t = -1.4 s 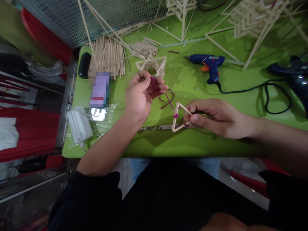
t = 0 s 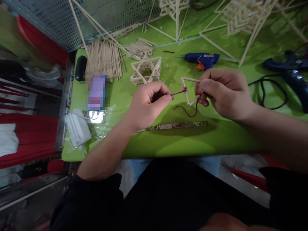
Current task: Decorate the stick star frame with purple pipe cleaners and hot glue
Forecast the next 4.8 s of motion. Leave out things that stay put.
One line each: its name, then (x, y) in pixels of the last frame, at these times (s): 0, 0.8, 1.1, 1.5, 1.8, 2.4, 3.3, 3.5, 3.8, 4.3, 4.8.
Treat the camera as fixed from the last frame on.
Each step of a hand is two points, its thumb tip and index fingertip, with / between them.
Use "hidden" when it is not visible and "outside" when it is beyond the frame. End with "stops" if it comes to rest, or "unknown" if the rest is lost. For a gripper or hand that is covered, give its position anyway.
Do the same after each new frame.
small wooden stick triangle: (191, 90) (191, 87) (191, 86) (191, 84) (193, 83) (197, 81) stops
purple cord: (177, 93) (159, 87) (155, 85) (170, 88) (175, 89) (179, 90) (180, 91) stops
left hand: (173, 96)/(171, 103) (136, 73)/(139, 77) (91, 56)/(101, 74) (58, 59)/(87, 78) (126, 65)/(132, 69) (157, 79)/(160, 87) (165, 81)/(155, 98) (163, 79)/(150, 99) (157, 74)/(163, 90) (165, 81)/(166, 80) (163, 78)/(166, 79)
right hand: (195, 80)/(200, 94) (197, 80)/(203, 93) (196, 81)/(203, 92) (195, 80)/(203, 92) (197, 78)/(203, 90) (203, 75)/(207, 89) (204, 77)/(206, 88) (205, 80)/(206, 88) stops

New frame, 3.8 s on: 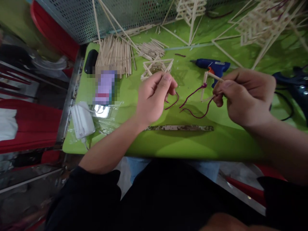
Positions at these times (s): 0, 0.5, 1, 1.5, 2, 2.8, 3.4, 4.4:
small wooden stick triangle: (209, 85) (209, 85) (209, 86) (209, 87) (207, 90) (203, 93) (200, 97) (205, 86)
left hand: (175, 74)/(175, 90) (179, 82)/(179, 81) (178, 79)/(179, 80) (171, 84)/(178, 66) (199, 98)/(189, 101) (182, 93)/(180, 100) (186, 94)/(181, 102) (203, 104)/(189, 106)
right hand: (217, 84)/(218, 93) (217, 85)/(218, 93) (218, 86)/(218, 93) (218, 85)/(218, 94) (216, 88)/(213, 96) (208, 90)/(216, 100) (206, 96)/(217, 104) (208, 87)/(223, 98)

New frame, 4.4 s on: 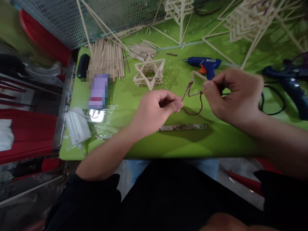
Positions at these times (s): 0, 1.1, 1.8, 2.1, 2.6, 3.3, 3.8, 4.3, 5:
small wooden stick triangle: (196, 85) (188, 90) (187, 92) (185, 96) (182, 99) (182, 99) (193, 82) (219, 52) (210, 58)
purple cord: (186, 92) (185, 91) (190, 101) (190, 102) (184, 102) (181, 101) (170, 84) (190, 59) (189, 66)
left hand: (194, 104)/(181, 106) (184, 97)/(186, 95) (184, 102)/(191, 101) (184, 102)/(188, 103) (180, 99)/(184, 101) (172, 91)/(176, 94) (104, 86)/(164, 85) (130, 97)/(152, 68) (51, 39)/(65, 44)
right hand: (198, 85)/(214, 96) (193, 91)/(197, 99) (193, 92)/(196, 99) (188, 95)/(193, 103) (185, 100)/(189, 107) (186, 96)/(192, 105) (200, 77)/(202, 89) (220, 43)/(226, 62) (216, 51)/(216, 67)

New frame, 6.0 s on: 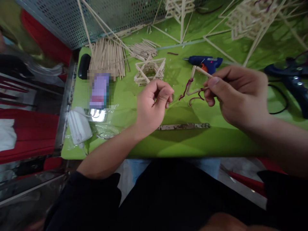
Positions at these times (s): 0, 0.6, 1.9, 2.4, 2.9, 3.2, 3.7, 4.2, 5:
small wooden stick triangle: (196, 81) (194, 88) (208, 71) (200, 77) (187, 87) (187, 87) (185, 91) (191, 85) (190, 96)
purple cord: (185, 90) (184, 92) (190, 85) (186, 96) (178, 90) (181, 91) (186, 99) (190, 89) (182, 96)
left hand: (173, 87)/(172, 97) (186, 98)/(183, 98) (180, 94)/(178, 87) (192, 103)/(187, 106) (185, 96)/(174, 94) (189, 98)/(178, 98) (189, 103)/(183, 97) (186, 103)/(181, 89) (189, 97)/(183, 100)
right hand: (208, 82)/(205, 88) (198, 87)/(202, 95) (217, 68)/(219, 77) (204, 74)/(208, 82) (189, 90)/(191, 94) (189, 91)/(190, 95) (188, 96)/(190, 100) (196, 87)/(200, 92) (192, 94)/(197, 100)

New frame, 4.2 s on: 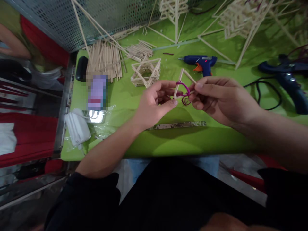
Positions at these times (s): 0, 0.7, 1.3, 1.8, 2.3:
small wooden stick triangle: (184, 84) (184, 94) (184, 101) (181, 109) (181, 112)
purple cord: (184, 88) (177, 95) (180, 101) (178, 106) (175, 111)
left hand: (181, 102)/(176, 88) (182, 95)/(178, 99) (188, 105)/(171, 109) unknown
right hand: (189, 86)/(193, 91) (186, 93)/(191, 99) (185, 96)/(189, 103) (183, 102)/(188, 111) (185, 108)/(188, 117)

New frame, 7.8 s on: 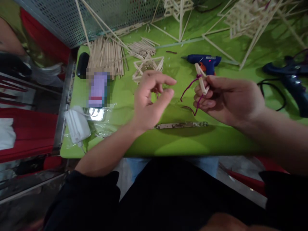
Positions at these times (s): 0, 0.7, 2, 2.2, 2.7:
small wooden stick triangle: (202, 80) (190, 92) (195, 92) (193, 93) (192, 94)
purple cord: (189, 87) (182, 93) (186, 96) (185, 97) (184, 100)
left hand: (172, 85)/(174, 90) (187, 105)/(184, 104) (192, 104)/(178, 94) (193, 103)/(177, 95) (191, 102)/(171, 100)
right hand: (202, 81)/(202, 86) (192, 93)/(193, 98) (191, 95)/(195, 98) (190, 95)/(192, 99) (191, 92)/(193, 99)

